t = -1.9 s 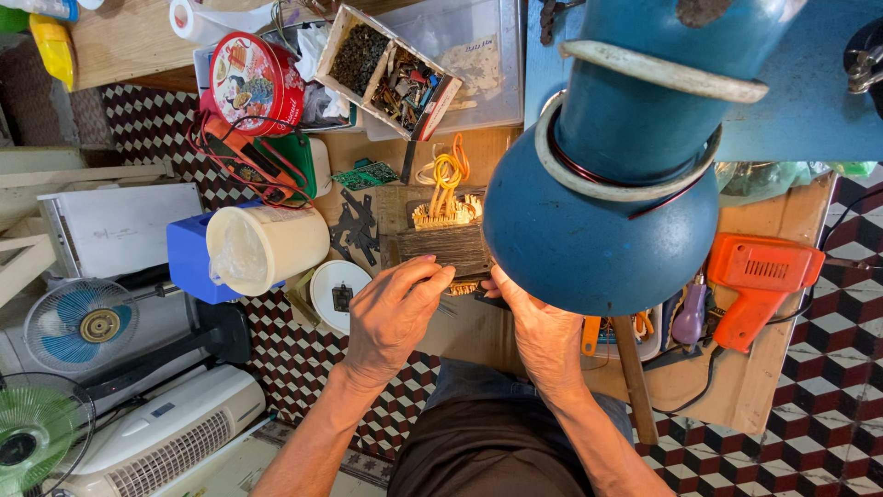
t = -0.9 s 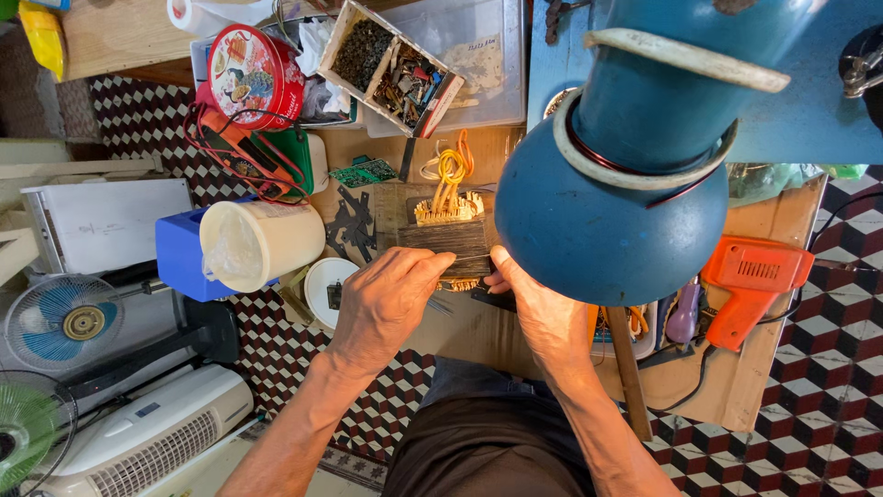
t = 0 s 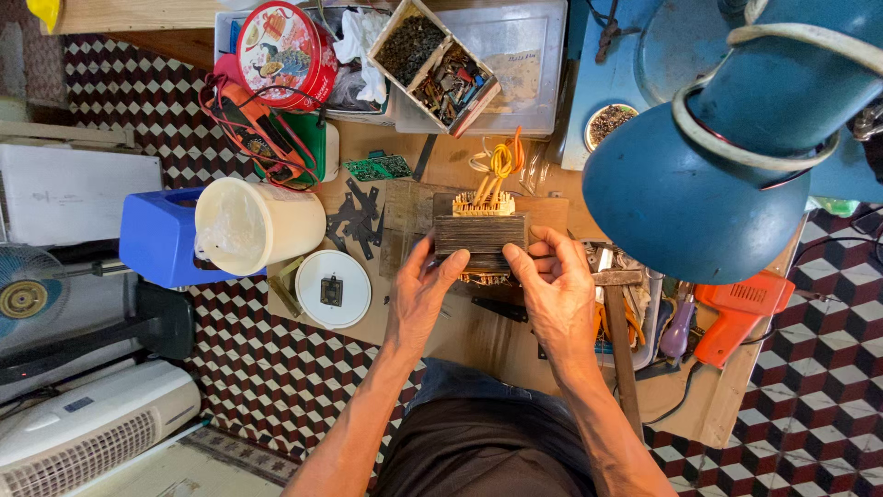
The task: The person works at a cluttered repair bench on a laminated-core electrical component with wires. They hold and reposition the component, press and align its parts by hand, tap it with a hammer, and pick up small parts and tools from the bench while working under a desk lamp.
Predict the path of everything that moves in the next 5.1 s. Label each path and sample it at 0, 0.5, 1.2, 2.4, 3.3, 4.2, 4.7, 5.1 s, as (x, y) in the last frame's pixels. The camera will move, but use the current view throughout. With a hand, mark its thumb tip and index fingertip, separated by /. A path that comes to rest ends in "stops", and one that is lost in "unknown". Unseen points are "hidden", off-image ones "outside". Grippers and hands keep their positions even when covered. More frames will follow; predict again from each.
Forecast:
dark lamination strip: hidden (517, 344) (526, 332) (549, 349) hidden hidden hidden hidden
left hand: (461, 258)/(448, 226) (460, 248)/(457, 221) (460, 241)/(453, 207) (454, 248)/(433, 214) (466, 259)/(466, 249) stops
right hand: (509, 256)/(529, 237) (513, 248)/(535, 230) (518, 332)/(527, 334) (562, 378)/(563, 365) (536, 270)/(529, 256) (531, 273)/(525, 270) (517, 288)/(516, 284) (520, 288)/(518, 286)

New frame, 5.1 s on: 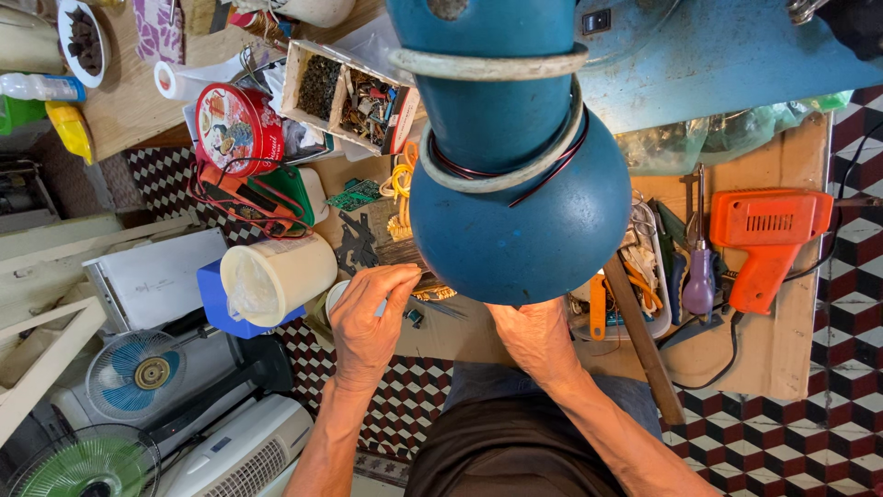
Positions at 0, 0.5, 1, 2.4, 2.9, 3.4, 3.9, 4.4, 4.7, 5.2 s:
laminated transformer with yellow wires: (407, 257) (409, 257) (410, 258) (433, 254) (419, 263) (422, 261) (417, 270) (427, 263) (427, 261) (419, 263)
shiny thin metal strip: hidden hidden hidden (506, 255) (498, 236) (498, 236) (498, 236) (508, 250) (476, 274) hidden
dark lamination strip: hidden hidden hidden (479, 330) (474, 339) (493, 344) (476, 328) hidden hidden hidden
left hand: (415, 280)/(411, 269) (415, 280)/(411, 269) (418, 278)/(418, 266) (392, 262)/(398, 223) (378, 273)/(389, 224) (393, 281)/(376, 238) (428, 317)/(448, 303) (416, 276)/(417, 264) stops
right hand: (482, 292)/(481, 290) (482, 289)/(481, 289) (480, 288)/(477, 285) (514, 294)/(523, 287) (493, 338)/(483, 312) (502, 346)/(509, 337) (490, 331)/(485, 321) (520, 238)/(525, 233) (491, 268)/(486, 259) (486, 275)/(479, 277)

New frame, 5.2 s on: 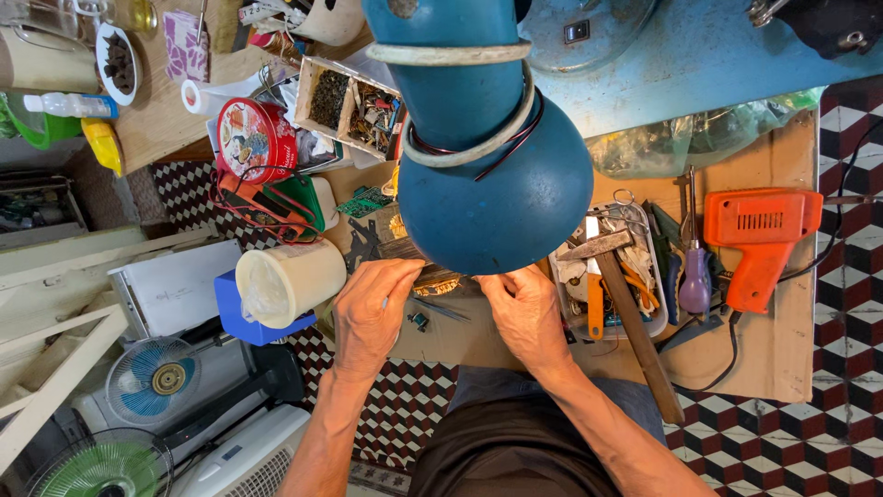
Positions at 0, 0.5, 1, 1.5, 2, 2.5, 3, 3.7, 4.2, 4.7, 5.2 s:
laminated transformer with yellow wires: (418, 260) (408, 257) (406, 257) (404, 256) (403, 254) (404, 254) (407, 256) (426, 253) (438, 252) (455, 247) (449, 243)
left hand: (411, 272)/(414, 261) (411, 274)/(412, 261) (413, 277)/(416, 265) (414, 284)/(420, 264) (416, 285)/(420, 260) (421, 286)/(424, 268) (408, 281)/(419, 260) (391, 272)/(374, 242) (408, 272)/(408, 242) (417, 268)/(417, 239) (417, 264)/(418, 234)
right hand: (482, 271)/(476, 274) (480, 274)/(487, 294) (479, 279)/(487, 300) (477, 281)/(482, 293) (444, 272)/(450, 253) (451, 281)/(446, 260) (486, 284)/(475, 268) (467, 249)/(473, 245) (466, 251)/(483, 244) (485, 246)/(503, 244) (527, 237)/(524, 235)

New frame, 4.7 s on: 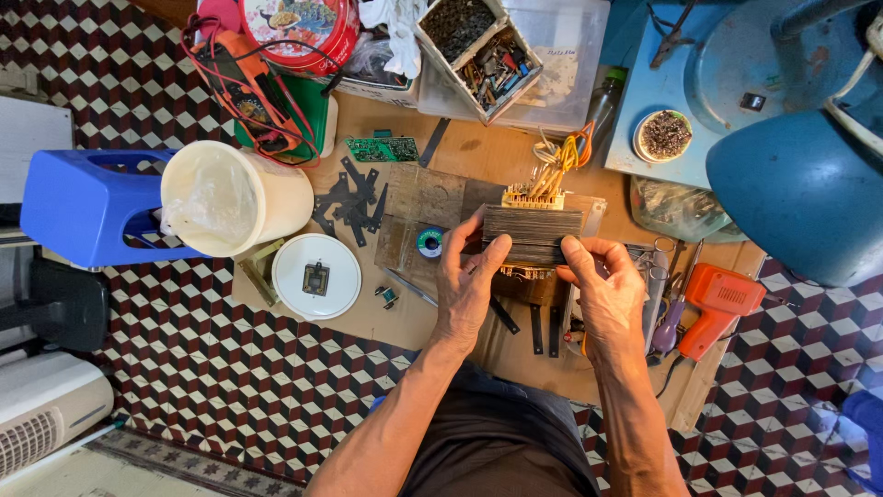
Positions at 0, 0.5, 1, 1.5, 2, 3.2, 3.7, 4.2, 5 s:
wooden-handled hammer: (651, 311) (637, 321) (623, 330) (626, 324) (591, 302) (504, 281) (585, 294) (630, 331) (520, 359)
left hand: (501, 243)/(486, 213) (503, 239)/(489, 207) (506, 238)/(493, 200) (512, 239)/(499, 199) (493, 249)/(491, 203) (476, 257)/(491, 204) (498, 236)/(491, 206) (497, 234)/(497, 206) (490, 334)/(491, 273)
right hand: (571, 245)/(574, 248) (611, 250)/(586, 246) (625, 312)/(655, 303) (617, 300)/(638, 295) (576, 293)/(605, 260) (501, 280)/(513, 246) (573, 286)/(594, 261) (637, 277)/(625, 276) (502, 361)/(528, 312)

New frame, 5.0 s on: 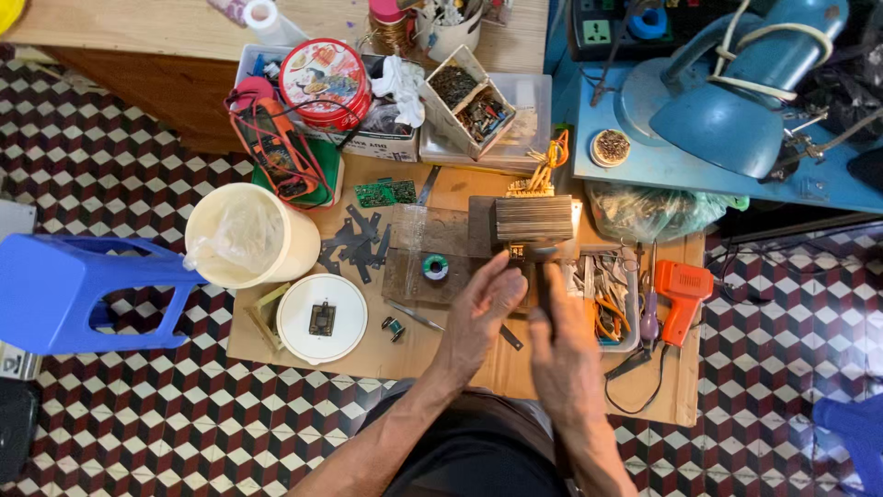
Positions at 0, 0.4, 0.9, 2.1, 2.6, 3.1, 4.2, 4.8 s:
laminated transformer with yellow wires: (534, 220) (527, 218) (531, 219) (532, 220) (532, 220) (524, 222) (511, 222) (541, 220)
wooden-handled hammer: (548, 304) (455, 302) (477, 302) (474, 313) (589, 385) (634, 334) stops
shiny thin metal strip: (575, 221) (575, 221) (575, 221) (575, 221) (575, 221) (575, 221) (591, 240) (601, 246)
left hand: (519, 288)/(506, 253) (436, 241)/(466, 249) (469, 235)/(492, 256) (454, 256)/(474, 261) (580, 371)/(583, 359) (518, 221)/(487, 190) (509, 208)/(481, 194) (563, 251)/(511, 178)
right hand: (532, 313)/(545, 270) (535, 240)/(549, 203) (531, 249)/(548, 208) (538, 270)/(550, 231) (575, 392)/(591, 370) (624, 310)/(634, 296) (565, 262)/(556, 254) (577, 275)/(567, 272)

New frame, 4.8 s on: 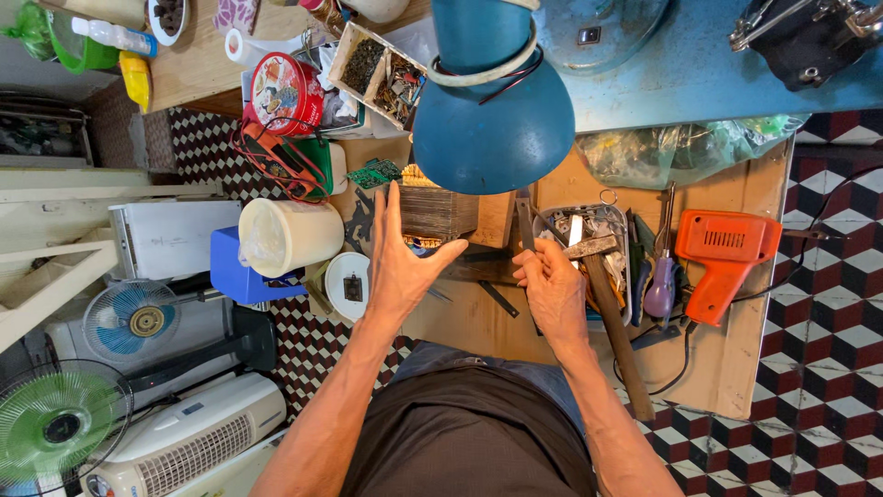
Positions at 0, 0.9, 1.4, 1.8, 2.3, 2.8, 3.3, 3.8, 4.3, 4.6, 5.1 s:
shiny thin metal strip: (526, 226) (509, 222) (501, 227) (488, 224) (484, 221) stops
left hand: (465, 243)/(389, 177) (451, 231)/(388, 181) (447, 227)/(385, 182) (449, 228)/(384, 184) (446, 226)/(374, 200) stops
right hand: (525, 253)/(522, 248) (514, 248)/(516, 228) (511, 248)/(508, 233) (518, 241)/(513, 228) (522, 233)/(515, 221) (520, 228)/(513, 216) (524, 232)/(518, 217) (519, 237)/(515, 226) stops

